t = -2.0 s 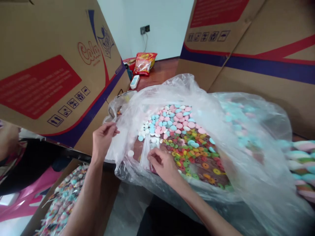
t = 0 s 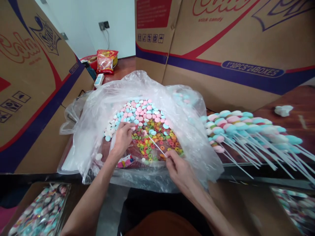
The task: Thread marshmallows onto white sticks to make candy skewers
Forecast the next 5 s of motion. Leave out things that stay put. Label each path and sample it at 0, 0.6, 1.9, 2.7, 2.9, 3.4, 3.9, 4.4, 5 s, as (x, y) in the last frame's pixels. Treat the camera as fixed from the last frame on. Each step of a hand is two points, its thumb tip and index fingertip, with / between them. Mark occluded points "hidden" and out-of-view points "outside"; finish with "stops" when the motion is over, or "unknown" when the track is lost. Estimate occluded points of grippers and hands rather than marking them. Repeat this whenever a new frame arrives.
white stick: (157, 147) (156, 147) (146, 155) (143, 160) (143, 158) (158, 154) (151, 156) (148, 157) (156, 154)
blue and pink marshmallow: hidden (138, 132) (134, 146) (135, 151) (137, 151) (155, 150) (148, 152) (146, 153) (155, 152)
orange candy ring: hidden hidden hidden hidden hidden hidden (141, 146) (143, 150) (153, 150)
left hand: (131, 129)/(135, 127) (137, 131)/(137, 132) (136, 148)/(135, 145) (135, 154)/(137, 149) (137, 154)/(139, 148) (145, 142)/(148, 137) (143, 146)/(141, 142) (142, 152)/(144, 149) (142, 140)/(145, 139)
right hand: (168, 158)/(165, 160) (165, 156)/(164, 160) (156, 160)/(154, 166) (148, 165)/(141, 162) (147, 162)/(139, 157) (162, 158)/(156, 155) (157, 160)/(148, 157) (153, 162)/(148, 163) (160, 157)/(157, 160)

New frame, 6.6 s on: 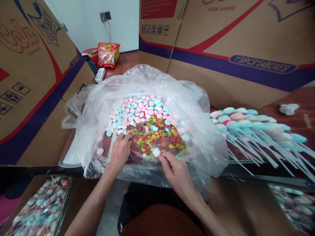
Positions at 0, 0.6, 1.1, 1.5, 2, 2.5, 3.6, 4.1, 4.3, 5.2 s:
white stick: (157, 153) (157, 151) (156, 149) (156, 149) (155, 148) (157, 148) (149, 150) (160, 144) (158, 144) (157, 145)
blue and pink marshmallow: (157, 152) (156, 150) (155, 147) (155, 148) (155, 147) (156, 146) (148, 148) (160, 144) (158, 144) (157, 145)
orange candy ring: (155, 149) (154, 147) (153, 145) (153, 145) (153, 144) (154, 144) hidden (158, 141) (156, 141) (155, 143)
pink marshmallow: hidden hidden hidden hidden hidden (140, 130) (144, 142) (156, 138) (154, 138) (152, 139)
left hand: (130, 140)/(134, 139) (135, 128)/(138, 128) (137, 124)/(141, 122) (139, 113)/(141, 117) (144, 117)/(147, 116) (143, 129)/(143, 128) (144, 144)/(147, 138) (142, 133)/(145, 129) (143, 135)/(146, 131) (143, 137)/(146, 135)
right hand: (161, 157)/(159, 160) (161, 153)/(158, 156) (161, 151)/(157, 155) (160, 152)/(157, 155) (160, 151)/(157, 155) (161, 151)/(158, 155) (152, 152)/(150, 158) (163, 148)/(162, 155) (162, 149)/(160, 154) (161, 150)/(160, 156)

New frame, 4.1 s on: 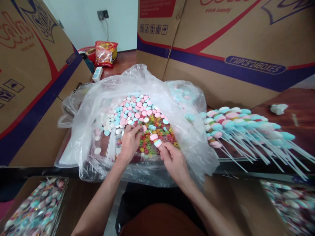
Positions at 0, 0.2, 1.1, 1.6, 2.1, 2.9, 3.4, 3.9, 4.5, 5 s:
white stick: (158, 143) (156, 143) (155, 144) (152, 146) (151, 146) (149, 148) (147, 147) (158, 142) stops
blue and pink marshmallow: (158, 143) (156, 143) (155, 144) (152, 146) (151, 146) (149, 148) (147, 147) (158, 142) stops
orange candy ring: (156, 140) (154, 140) (153, 142) (150, 143) (149, 144) (146, 146) (146, 145) (157, 139) stops
pink marshmallow: (154, 137) (152, 137) (150, 138) (147, 140) (146, 140) (143, 142) (144, 143) (155, 137) stops
green candy ring: hidden hidden hidden (138, 134) (140, 134) (137, 138) (141, 141) (153, 134) stops
left hand: (140, 132)/(142, 128) (141, 134)/(143, 130) (141, 136)/(144, 134) (140, 135)/(136, 133) (139, 137)/(140, 134) (139, 137)/(138, 136) (144, 140)/(141, 140) (147, 123)/(149, 119) (147, 115)/(150, 114) (147, 123)/(146, 118)
right hand: (161, 147)/(160, 153) (160, 147)/(158, 152) (159, 148)/(158, 155) (156, 150)/(155, 155) (156, 149)/(154, 155) (154, 151)/(151, 157) (152, 150)/(149, 156) (161, 146)/(159, 153) (160, 146)/(156, 148) (162, 146)/(158, 150)

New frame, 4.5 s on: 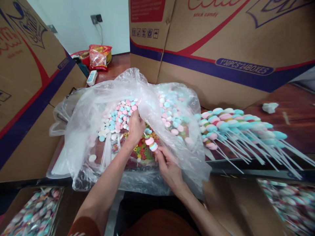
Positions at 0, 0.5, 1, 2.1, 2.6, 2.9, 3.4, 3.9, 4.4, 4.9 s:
white stick: (154, 147) (155, 146) (146, 151) (145, 150) (166, 161) (247, 126) hidden hidden hidden hidden
blue and pink marshmallow: (154, 147) (155, 146) (146, 151) (144, 149) (161, 159) (243, 118) hidden hidden hidden hidden
orange candy ring: (152, 144) (153, 143) (143, 148) (143, 147) (157, 156) hidden hidden hidden hidden hidden
pink marshmallow: (150, 141) (151, 139) (141, 145) (141, 144) (153, 153) (235, 112) hidden hidden hidden hidden
green candy ring: (148, 138) (149, 136) (138, 142) hidden (148, 150) hidden hidden hidden hidden hidden
pale pink marshmallow: hidden (140, 124) (132, 136) (138, 139) (140, 146) (227, 105) hidden hidden hidden hidden
left hand: (143, 119)/(145, 118) (143, 127)/(141, 122) (134, 139)/(132, 133) (136, 143)/(137, 138) (125, 144)/(124, 138) (115, 143)/(114, 139) (113, 144)/(113, 142) (102, 144)/(105, 143) (105, 146)/(110, 145) (108, 139)/(112, 135)
right hand: (156, 151)/(152, 153) (158, 150)/(154, 155) (150, 154)/(148, 160) (146, 152)/(144, 157) (172, 165)/(164, 170) (250, 127)/(236, 128) (212, 146)/(207, 141) (118, 158)/(117, 159) (111, 151)/(111, 150) (118, 158)/(115, 152)

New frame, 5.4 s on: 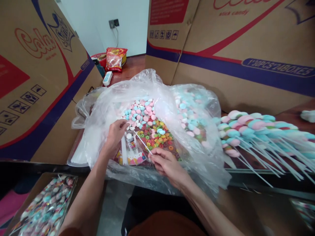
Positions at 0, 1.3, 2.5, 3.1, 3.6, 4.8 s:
white stick: (143, 144) (144, 143) (143, 148) (157, 146) (156, 147) (161, 144)
pink and white marshmallow: hidden (132, 132) (138, 140) (156, 144) (155, 145) (160, 143)
left hand: (127, 125)/(129, 125) (131, 133)/(135, 127) (140, 142)/(140, 138) (143, 134)/(147, 134) (143, 133)/(147, 133) (147, 137)/(152, 138)
right hand: (149, 156)/(151, 158) (152, 152)/(154, 157) (145, 149)/(143, 156) (159, 148)/(159, 156) (158, 150)/(158, 157) (163, 149)/(161, 155)

